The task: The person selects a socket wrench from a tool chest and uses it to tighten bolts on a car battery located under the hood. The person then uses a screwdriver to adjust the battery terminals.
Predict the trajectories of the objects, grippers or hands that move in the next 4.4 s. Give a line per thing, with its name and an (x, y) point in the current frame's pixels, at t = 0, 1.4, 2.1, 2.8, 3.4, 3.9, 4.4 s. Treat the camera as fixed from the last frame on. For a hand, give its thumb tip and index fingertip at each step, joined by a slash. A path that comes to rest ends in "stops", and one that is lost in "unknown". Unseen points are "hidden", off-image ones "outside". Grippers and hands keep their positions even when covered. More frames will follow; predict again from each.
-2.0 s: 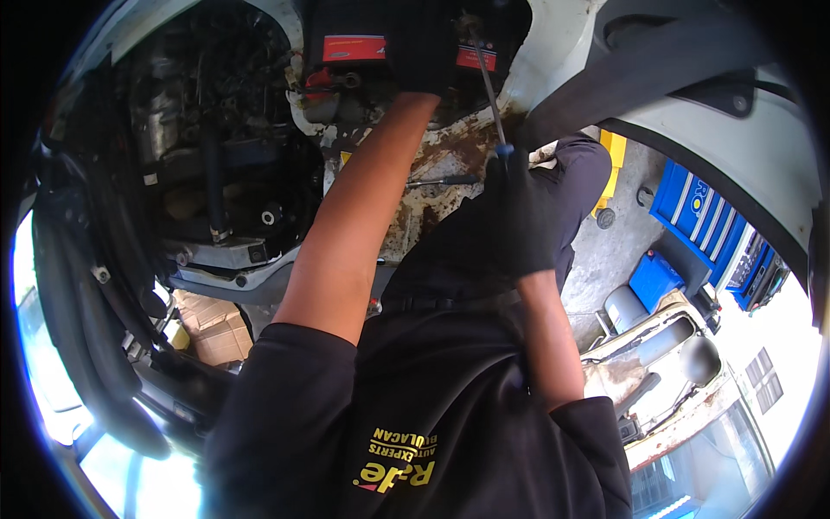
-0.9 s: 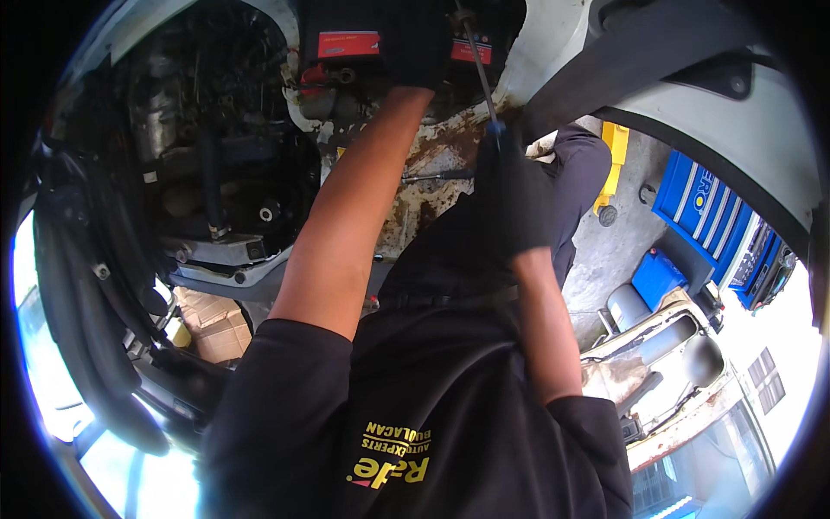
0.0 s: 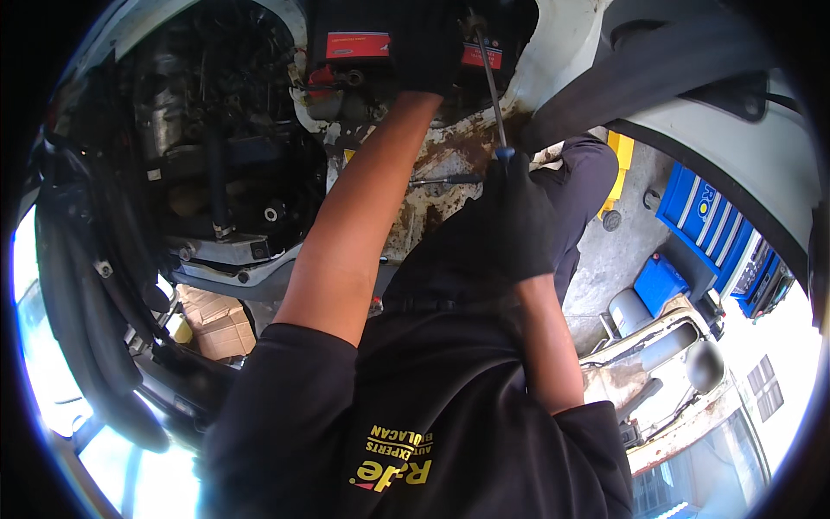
long blue-handled screwdriver: (499, 122) (505, 116) (495, 66) (486, 62) (514, 105) (503, 106) (505, 108)
left hand: (440, 37)/(440, 19) (442, 30)/(444, 9) (446, 30)/(452, 6) (440, 29)/(446, 6) (449, 34)/(457, 11) stops
right hand: (494, 164)/(504, 165) (502, 153)/(513, 153) (498, 119)/(508, 116) (489, 120)/(497, 117) (515, 151)/(527, 149) (503, 149)/(516, 154) (507, 151)/(517, 154)

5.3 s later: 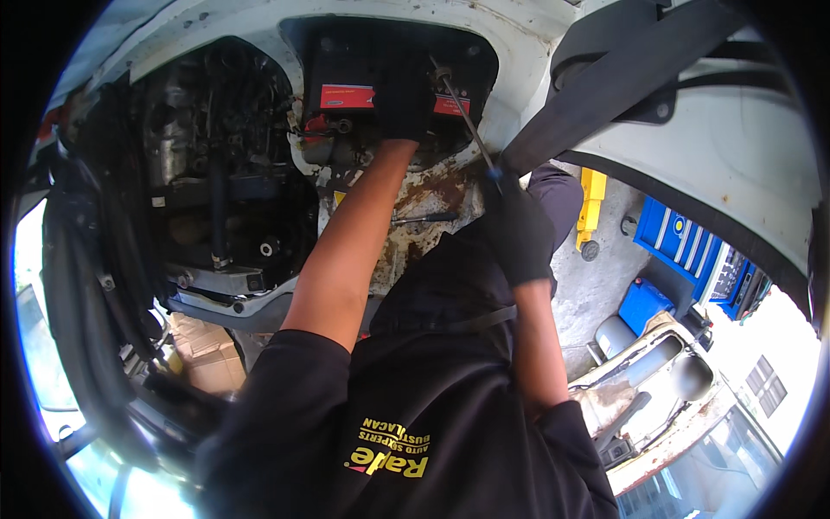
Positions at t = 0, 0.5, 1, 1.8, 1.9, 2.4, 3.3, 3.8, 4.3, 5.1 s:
long blue-handled screwdriver: (481, 148) (479, 195) (431, 211) (413, 213) stops
battery terminal clamp on black cable: (441, 74) (424, 64) (430, 74) (439, 58) (447, 53) (433, 120) (451, 80) (460, 62) hidden hidden
left hand: (422, 80)/(428, 59) (416, 77)/(412, 68) (436, 81)/(448, 83) (438, 47)/(446, 55) (445, 45)/(453, 58) (418, 108)/(428, 99) (447, 87)/(455, 80) (453, 55)/(454, 42) (465, 60)/(471, 51) (464, 61)/(471, 51)
right hand: (494, 192)/(503, 187) (483, 215)/(469, 202) (466, 207)/(464, 200) (442, 103)/(465, 75) (444, 91)/(465, 64) (447, 135)/(445, 128) (451, 98)/(448, 84) (462, 81)/(478, 56) (472, 68)/(478, 58) (472, 75)/(490, 57)

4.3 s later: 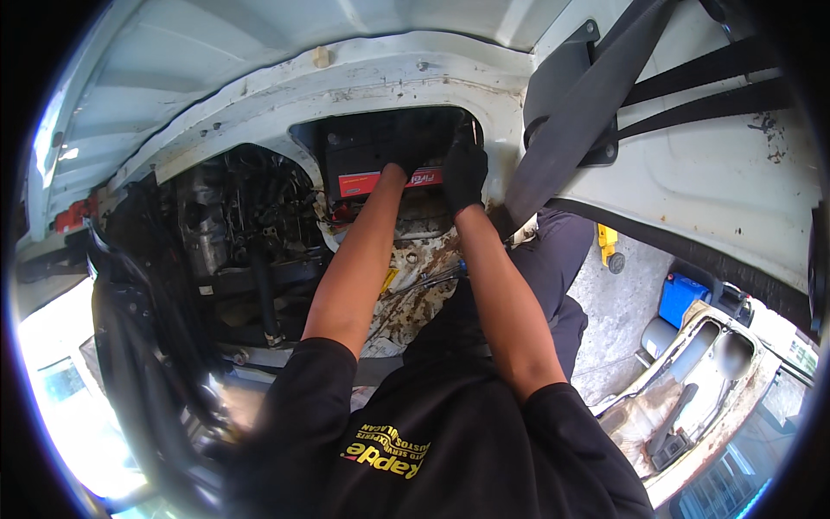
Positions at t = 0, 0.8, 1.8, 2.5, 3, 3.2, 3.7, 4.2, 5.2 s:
battery terminal clamp on black cable: hidden hidden hidden hidden (473, 133) (470, 131) (447, 158) (386, 135) (427, 137)
left hand: (454, 126)/(457, 117) (453, 128)/(456, 116) (454, 125)/(457, 115) (457, 134)/(464, 120) (460, 135)/(464, 120) (459, 136)/(463, 120) (450, 174)/(451, 163) (398, 146)/(406, 145) (443, 153)/(434, 139)
right hand: (461, 134)/(464, 122) (462, 142)/(474, 120) (457, 154)/(472, 116) (461, 171)/(473, 135) (473, 174)/(482, 135) (465, 168)/(475, 132) (454, 196)/(457, 184) (438, 259)/(444, 248) (455, 244)/(452, 241)

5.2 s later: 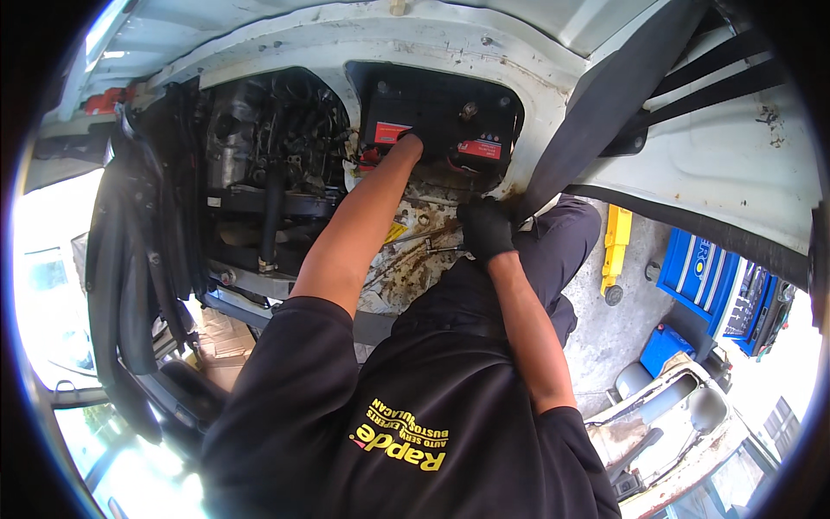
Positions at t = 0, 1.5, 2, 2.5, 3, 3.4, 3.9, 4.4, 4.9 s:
long blue-handled screwdriver: (441, 231) (484, 198) (491, 192) (488, 177) (495, 204) (482, 169) (515, 210) (467, 217) (423, 244)
battery terminal clamp on black cable: (468, 112) (461, 115) (465, 118) (470, 119) (464, 130) (470, 135) (470, 125) (465, 115) (474, 119)
left hand: (480, 129)/(474, 116) (469, 124)/(468, 118) (471, 126)/(474, 115) (471, 123)/(479, 100) (475, 133)/(487, 108) (480, 142)/(496, 109) (480, 137)/(482, 102) (489, 128)/(481, 124) (494, 135)/(486, 119)
right hand: (467, 220)/(465, 216) (478, 249)/(490, 214) (494, 229)/(496, 199) (487, 215)/(493, 183) (498, 236)/(501, 206) (483, 203)/(484, 186) (520, 247)/(522, 222) (477, 221)/(470, 213) (457, 249)/(445, 245)

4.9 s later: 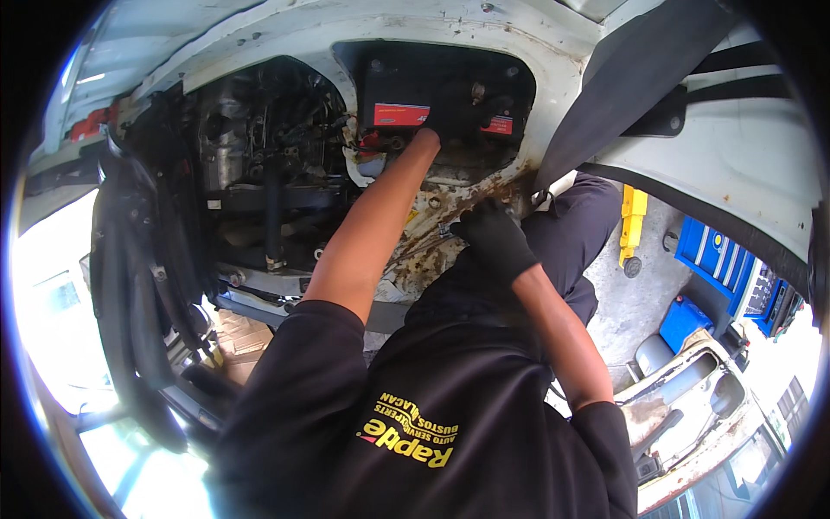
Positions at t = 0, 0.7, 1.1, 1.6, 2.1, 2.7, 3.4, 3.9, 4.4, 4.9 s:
ratchet socket wrench: (454, 234) (451, 233) (465, 184) (487, 138) (488, 142) (487, 146) (496, 156) (491, 188) (531, 214) (557, 243)
battery terminal clamp on black cable: (477, 92) (480, 92) (480, 100) (491, 115) (487, 116) (477, 117) (481, 119) (474, 144) (470, 166) (474, 188)
left hand: (501, 108)/(491, 92) (500, 108)/(489, 90) (506, 119)/(502, 90) (497, 124)/(505, 102) (496, 116)/(500, 112) (479, 115)/(491, 105) (485, 117)/(493, 109) (466, 158)/(486, 145) (468, 177)/(480, 159) (477, 200)/(484, 185)
right hand: (471, 233)/(458, 229) (459, 225)/(461, 225) (469, 196)/(469, 186) (493, 148)/(479, 150) (479, 142)/(487, 137) (460, 150)/(453, 146) (466, 157)/(473, 144) (480, 156)/(460, 165) (515, 175)/(492, 182) (515, 210)/(513, 198)

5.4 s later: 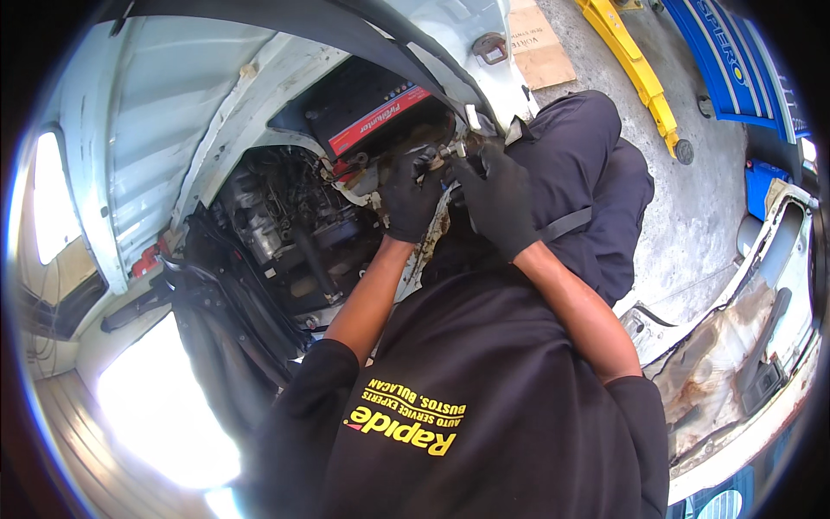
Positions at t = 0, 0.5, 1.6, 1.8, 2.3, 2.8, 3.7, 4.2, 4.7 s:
ratchet socket wrench: (469, 163) (464, 167) (442, 139) (439, 123) (446, 142) (450, 140) (448, 147) (454, 138) (449, 144)
battery terminal clamp on black cable: (434, 160) (434, 158) (419, 121) (412, 105) (424, 127) (427, 123) (423, 128) stops
left hand: (440, 166)/(431, 150) (439, 165)/(431, 152) (408, 119)/(419, 115) (399, 106)/(416, 107) (417, 115)/(429, 118) (418, 116)/(425, 115) (408, 116)/(426, 117) (406, 116)/(424, 116) (400, 116)/(419, 117)
right hand: (461, 162)/(475, 171) (465, 174)/(465, 157) (435, 143)/(444, 123) (436, 142)/(445, 119) (427, 153)/(435, 155) (425, 149)/(430, 155) (444, 159)/(447, 151) (452, 145)/(454, 147) (440, 150)/(452, 151)

